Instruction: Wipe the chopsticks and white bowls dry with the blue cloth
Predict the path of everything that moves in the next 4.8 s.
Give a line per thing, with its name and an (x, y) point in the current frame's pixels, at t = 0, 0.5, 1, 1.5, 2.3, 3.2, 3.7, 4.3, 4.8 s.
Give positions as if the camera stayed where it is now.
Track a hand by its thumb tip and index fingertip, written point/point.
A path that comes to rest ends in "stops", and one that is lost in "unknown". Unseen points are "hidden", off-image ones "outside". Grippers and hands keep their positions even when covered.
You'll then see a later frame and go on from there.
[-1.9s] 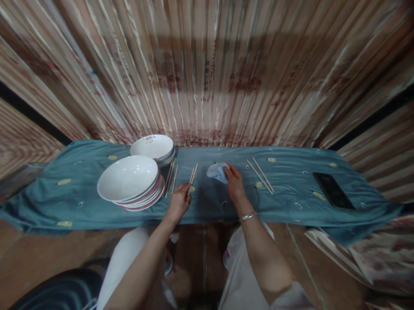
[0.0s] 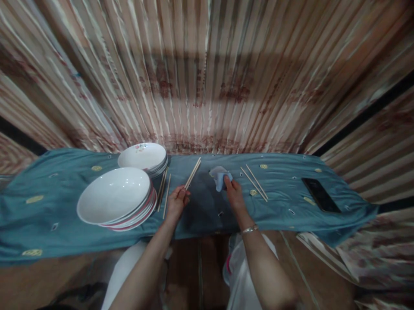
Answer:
blue cloth: (220, 177) (199, 184) (199, 185) (204, 186) (209, 179) (224, 173) (201, 187) (220, 175) (208, 184)
pair of wooden chopsticks: (191, 177) (205, 175) (204, 174) (209, 178) (211, 178) (215, 192) (205, 178) (215, 189) (211, 180)
left hand: (188, 187)/(189, 189) (204, 191)/(203, 196) (201, 188)/(201, 199) (207, 193)/(208, 203) (206, 192)/(208, 197) (211, 203)/(213, 211) (203, 192)/(204, 201) (211, 202)/(213, 209) (208, 198)/(210, 202)
right hand: (224, 177)/(220, 186) (202, 183)/(203, 190) (201, 183)/(200, 191) (205, 182)/(205, 186) (210, 177)/(209, 180) (226, 170)/(226, 173) (202, 185)/(202, 191) (221, 171)/(222, 175) (209, 180)/(207, 182)

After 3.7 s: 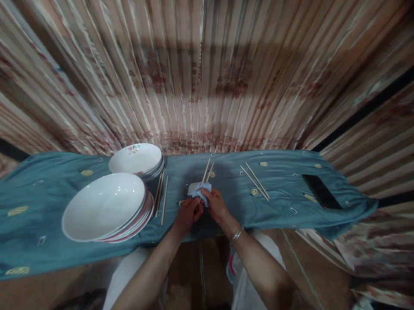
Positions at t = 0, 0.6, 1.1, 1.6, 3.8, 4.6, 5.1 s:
blue cloth: (200, 190) (220, 177) (208, 186) (223, 175) hidden (203, 192) (217, 178)
pair of wooden chopsticks: (204, 180) (215, 192) (210, 182) (216, 195) (213, 195) (205, 181) (202, 180)
left hand: (203, 196)/(204, 205) (212, 207)/(213, 212) (208, 202)/(210, 205) (213, 209)/(215, 215) (209, 208)/(211, 215) (205, 200)/(206, 206) (183, 188)/(185, 186)
right hand: (201, 189)/(201, 194) (221, 173)/(222, 176) (208, 183)/(207, 185) (225, 171)/(225, 173) unknown

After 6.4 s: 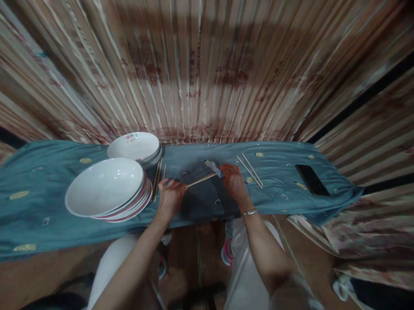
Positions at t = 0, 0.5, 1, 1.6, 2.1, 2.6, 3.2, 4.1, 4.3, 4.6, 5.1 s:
blue cloth: (215, 169) (200, 178) (209, 169) (205, 174) (212, 168) (215, 169) (233, 164) (225, 181) (226, 184) (228, 190) (240, 197)
pair of wooden chopsticks: (197, 182) (199, 168) (206, 178) (206, 174) (207, 179) (206, 182) (213, 179) (208, 186) (208, 189) (212, 192) (218, 188)
left hand: (186, 187)/(188, 190) (196, 184)/(196, 188) (203, 190)/(203, 192) (202, 188)/(202, 193) (201, 189)/(199, 201) (201, 192)/(201, 194) (202, 191)/(201, 198) (199, 194)/(199, 201) (200, 194)/(200, 201) (205, 195)/(205, 202) (207, 191)/(207, 187)
right hand: (224, 174)/(218, 169) (204, 174)/(200, 181) (209, 165)/(209, 167) (204, 172)/(204, 175) (214, 166)/(213, 168) (216, 167)/(215, 169) (234, 161)/(233, 162) (227, 183)/(221, 176) (228, 184)/(222, 176) (228, 189)/(226, 189) (243, 196)/(237, 194)

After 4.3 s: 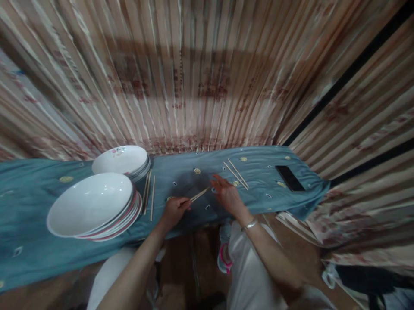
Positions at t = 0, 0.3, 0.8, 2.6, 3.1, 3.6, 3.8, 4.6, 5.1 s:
blue cloth: (214, 189) (217, 195) (228, 201) (197, 183) (191, 186) (192, 184) (191, 184) (196, 180) (183, 185)
pair of wooden chopsticks: (198, 195) (201, 198) (207, 194) (233, 177) stops
pair of wooden chopsticks: (150, 195) (150, 195) (150, 195) (150, 195) (150, 195) (152, 188) (157, 188) (180, 184) (189, 177)
left hand: (191, 201)/(191, 209) (195, 203)/(195, 209) (197, 198)/(197, 195) (177, 199)/(179, 192) (169, 202)/(171, 195) (162, 204)/(161, 193) (159, 205)/(162, 193) (178, 195)/(177, 195) (189, 192)/(188, 194)
right hand: (217, 189)/(210, 182) (217, 194)/(215, 194) (231, 200)/(226, 198) (201, 176)/(203, 186) (195, 178)/(198, 187) (195, 177)/(198, 186) (194, 177)/(197, 186) (201, 171)/(196, 176) (186, 182)/(188, 188)

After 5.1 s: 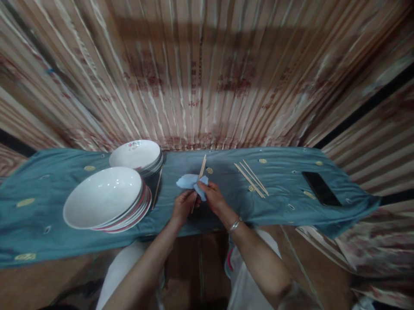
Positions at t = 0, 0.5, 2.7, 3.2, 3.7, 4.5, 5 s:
blue cloth: (193, 184) (191, 187) hidden (195, 185) (213, 173) (213, 174) (196, 186)
pair of wooden chopsticks: (200, 178) (194, 174) (204, 183) (200, 177) (207, 188) (207, 186) (200, 179)
left hand: (199, 193)/(199, 195) (192, 189)/(191, 195) (201, 195)/(203, 202) (198, 192)/(196, 199) (204, 199)/(206, 206) (204, 199)/(207, 204) (199, 192)/(196, 203)

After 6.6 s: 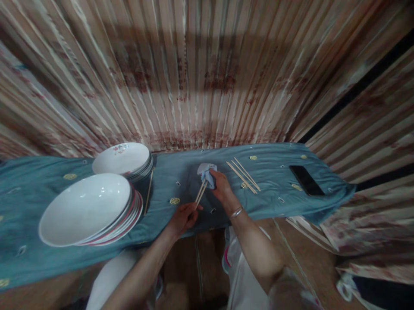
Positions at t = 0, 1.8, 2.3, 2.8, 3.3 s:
blue cloth: (207, 174) (201, 177) (191, 186) (198, 184) (189, 213)
pair of wooden chopsticks: (201, 192) (199, 188) (196, 181) (201, 177) (186, 202)
left hand: (199, 203)/(202, 210) (197, 201)/(200, 207) (194, 197)/(195, 206) (188, 191)/(188, 197) (179, 187)/(183, 188)
right hand: (207, 168)/(207, 171) (202, 172)/(202, 177) (193, 181)/(193, 186) (195, 182)/(195, 186) (185, 209)/(187, 210)

